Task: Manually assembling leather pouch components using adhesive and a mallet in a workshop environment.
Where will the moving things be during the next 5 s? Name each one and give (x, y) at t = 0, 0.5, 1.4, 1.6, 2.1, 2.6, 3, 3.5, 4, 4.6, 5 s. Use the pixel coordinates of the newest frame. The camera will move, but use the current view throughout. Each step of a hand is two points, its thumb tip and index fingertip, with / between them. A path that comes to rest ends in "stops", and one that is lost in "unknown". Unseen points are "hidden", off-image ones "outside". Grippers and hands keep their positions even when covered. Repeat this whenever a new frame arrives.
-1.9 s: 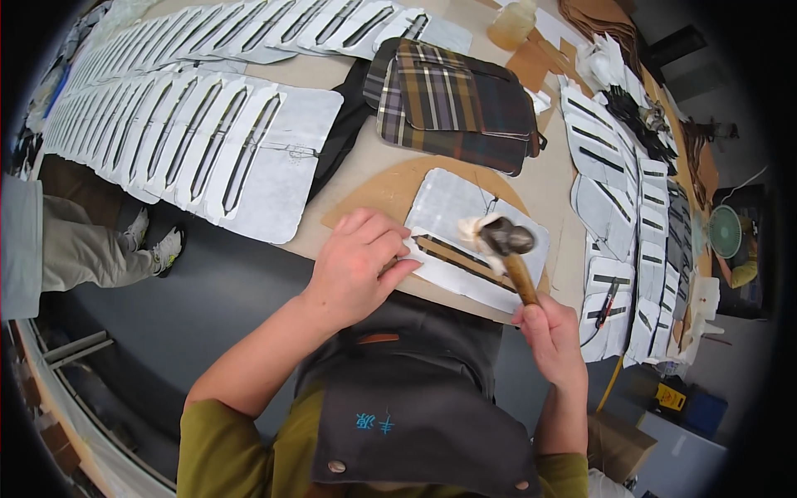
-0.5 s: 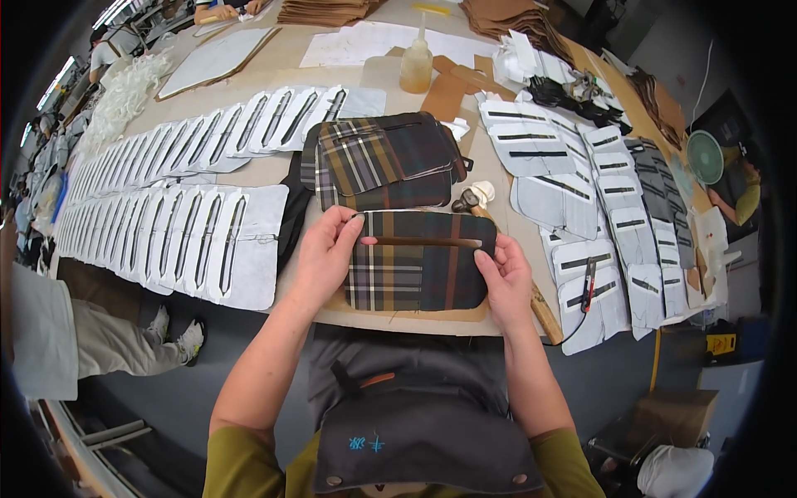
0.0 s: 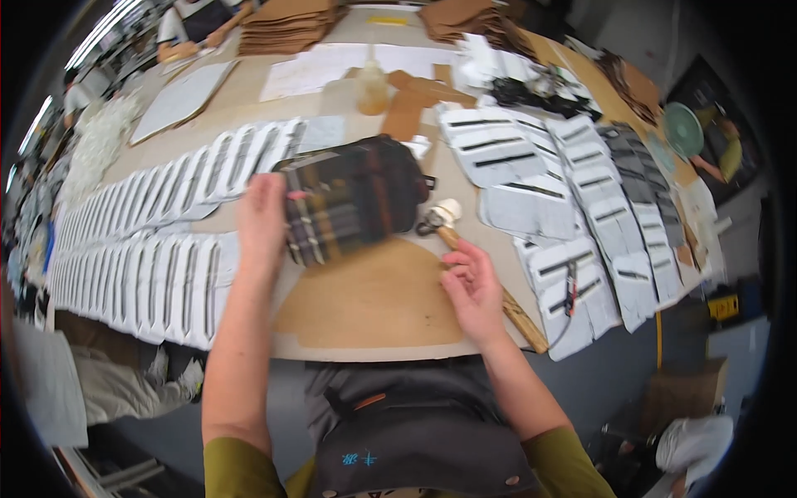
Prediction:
plaid pouch panel with white backing and slot: (527, 207) (527, 207) (522, 183) (535, 178) (570, 184) (394, 313) (397, 325) (381, 335) (354, 334) stops
plaid pouch panel with white backing and slot: hidden hidden hidden hidden (582, 181) (384, 251) (393, 249) (517, 221) stops
left hand: (277, 178)/(287, 181) (404, 321)/(408, 307) (411, 316)/(413, 309) (412, 316)/(414, 309) (406, 318)/(408, 305) (356, 308)/(361, 287) (352, 322)/(364, 299) (339, 327)/(342, 302) (379, 348)/(380, 334) stops
right hand: (442, 278)/(456, 241) (491, 271)/(495, 251) (519, 207)/(524, 210) (550, 213)/(555, 215) (615, 186)/(601, 158) (433, 275)/(429, 253) (417, 257)/(416, 233) (507, 197)/(515, 161) (375, 312)/(377, 300) (371, 302)/(374, 294) (362, 300)/(363, 289)

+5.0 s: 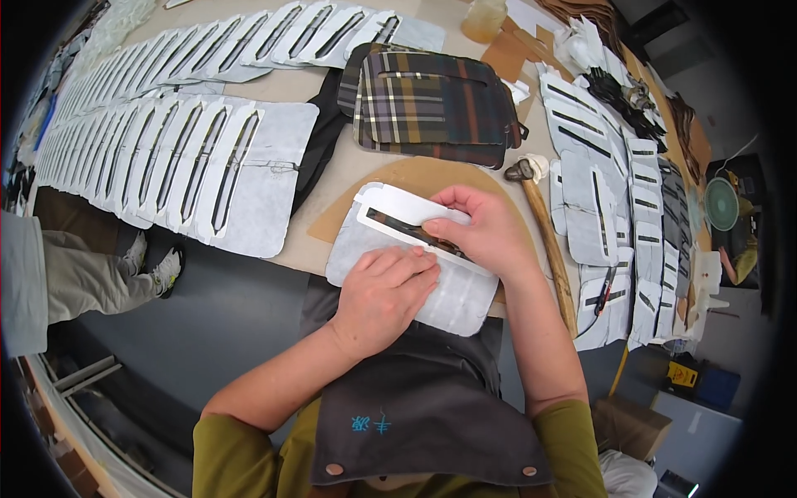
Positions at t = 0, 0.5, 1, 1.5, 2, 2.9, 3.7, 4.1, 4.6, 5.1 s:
plaid pouch panel with white backing and slot: (415, 260) (411, 264) (412, 260) (425, 275) (429, 286) (415, 269) (425, 260) (427, 263) (424, 266) (432, 260)
red-handled thread snips: (604, 290) (604, 290) (604, 290) (604, 290) (604, 290) (604, 290) (604, 290) (604, 290) (600, 291) (620, 298)
left hand: (427, 288)/(436, 272) (431, 291)/(438, 267) (420, 290)/(425, 272) (417, 254)/(404, 212) (423, 273)/(409, 201) (396, 252)/(390, 180) (416, 243)/(430, 224) (424, 261)/(435, 233) (412, 264)/(427, 231) (427, 261)/(440, 227)
right hand: (424, 228)/(426, 217) (405, 230)/(397, 211) (407, 225)/(397, 203) (423, 248)/(420, 226) (429, 243)/(424, 227) (436, 250)/(433, 247) (434, 227)/(434, 216) (444, 222)/(448, 206) (596, 287)/(604, 293) (620, 285)/(616, 277)

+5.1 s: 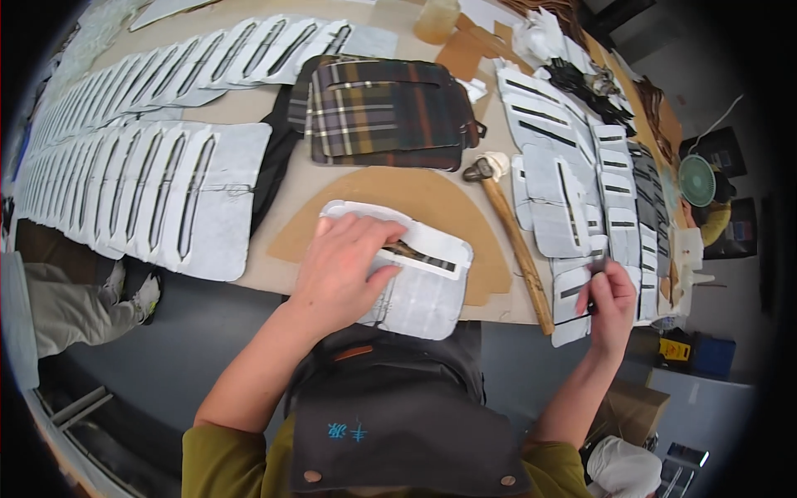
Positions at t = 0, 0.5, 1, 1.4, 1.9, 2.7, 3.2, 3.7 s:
plaid pouch panel with white backing and slot: (394, 269) (384, 269) (385, 267) (391, 267) (384, 267) (358, 256) stops
red-handled thread snips: (594, 286) (425, 256) (415, 253) (519, 244) (567, 261) stops
left hand: (389, 270)/(398, 235) (395, 273)/(403, 231) (395, 274)/(401, 228) (394, 274)/(397, 232) (389, 279)/(388, 253) (404, 292)/(409, 278) (407, 281)/(408, 271) (405, 278)/(409, 270)
right hand: (594, 274)/(588, 266) (432, 254)/(446, 262) (421, 254)/(426, 261) (512, 218)/(506, 225) (430, 244)/(436, 216) (404, 229)/(407, 217) (442, 275)/(428, 273) (445, 280)/(437, 273)

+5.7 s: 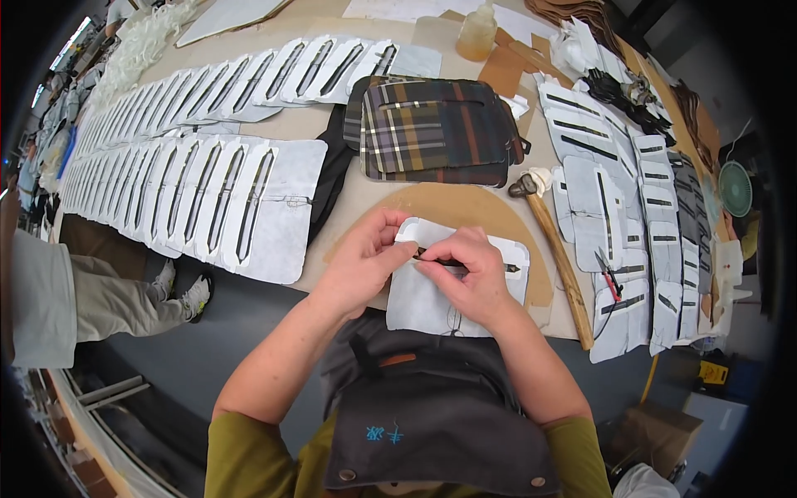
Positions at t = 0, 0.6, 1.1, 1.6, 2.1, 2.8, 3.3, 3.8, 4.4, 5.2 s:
plaid pouch panel with white backing and slot: (457, 279) (451, 280) (452, 280) (449, 280) (449, 280) (451, 279) (443, 276) (436, 275) (439, 275) (431, 276)
left hand: (415, 249)/(418, 221) (393, 239)/(415, 243) (384, 247)/(397, 260) (375, 254)/(388, 259) (373, 255)/(396, 238) (391, 268)/(412, 241) (405, 249)/(417, 222) (410, 263)/(409, 241) (429, 271)/(438, 258) (435, 278)/(444, 268)
right hand: (422, 269)/(427, 261) (417, 268)/(422, 261) (419, 267)/(425, 260) (419, 269)/(430, 266) (423, 267)/(431, 264) (425, 262)/(431, 260) (428, 245)/(426, 238) (454, 269)/(453, 255) (462, 275)/(456, 265) (466, 281)/(458, 272)

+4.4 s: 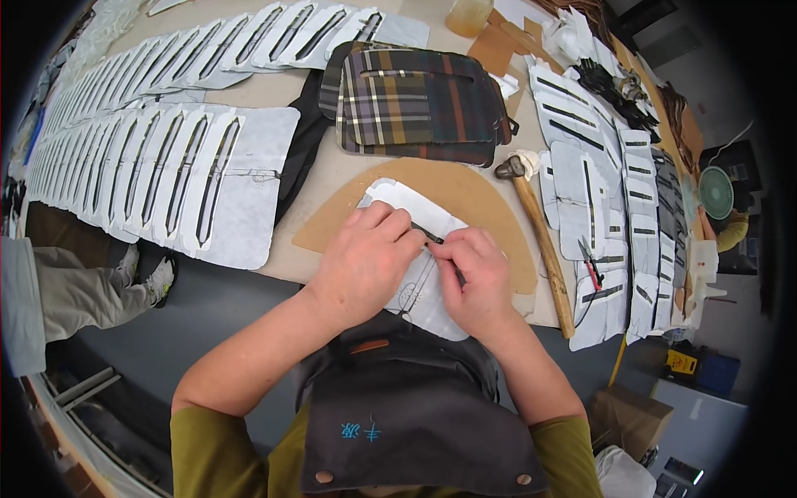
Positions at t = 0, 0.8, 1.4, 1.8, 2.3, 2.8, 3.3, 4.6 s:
plaid pouch panel with white backing and slot: (418, 259) (409, 259) (409, 260) (413, 261) (415, 263) (418, 263) (421, 263) (453, 191)
left hand: (407, 254)/(418, 240) (414, 261)/(423, 251) (422, 273)/(430, 250) (419, 271)/(427, 250) (416, 269)/(428, 254) (418, 274)/(430, 257) (387, 269)/(383, 237) (383, 230)/(395, 207)
right hand: (443, 258)/(437, 249) (447, 266)/(439, 256) (457, 277)/(440, 258) (482, 292)/(472, 277) (490, 299)/(478, 285) (496, 303)/(485, 290) (412, 246)/(402, 214) (495, 239)/(497, 219)

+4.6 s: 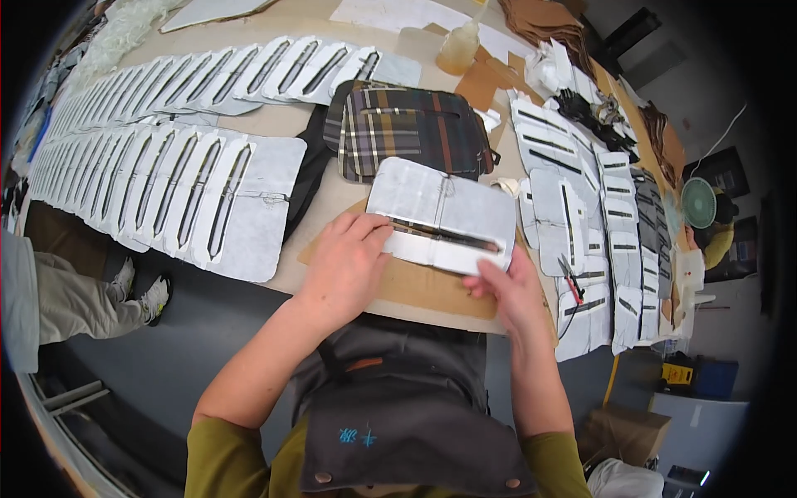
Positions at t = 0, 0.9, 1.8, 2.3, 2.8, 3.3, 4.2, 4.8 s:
plaid pouch panel with white backing and slot: (441, 217) (427, 237) (424, 243) (425, 244) (425, 243) (421, 245) (429, 250) (427, 248)
left hand: (378, 252)/(389, 231) (374, 269)/(378, 241) (400, 279)/(407, 260) (399, 283)/(404, 269) (377, 279)/(375, 262) (409, 290)/(414, 271) (402, 294)/(418, 278) (427, 298)/(441, 286)
right hand: (480, 259)/(482, 242) (399, 263)/(394, 251) (432, 273)/(424, 265) (431, 286)/(416, 272) (433, 287)/(413, 269) (435, 290)/(425, 275) (467, 303)/(453, 292) (465, 299)/(456, 283)

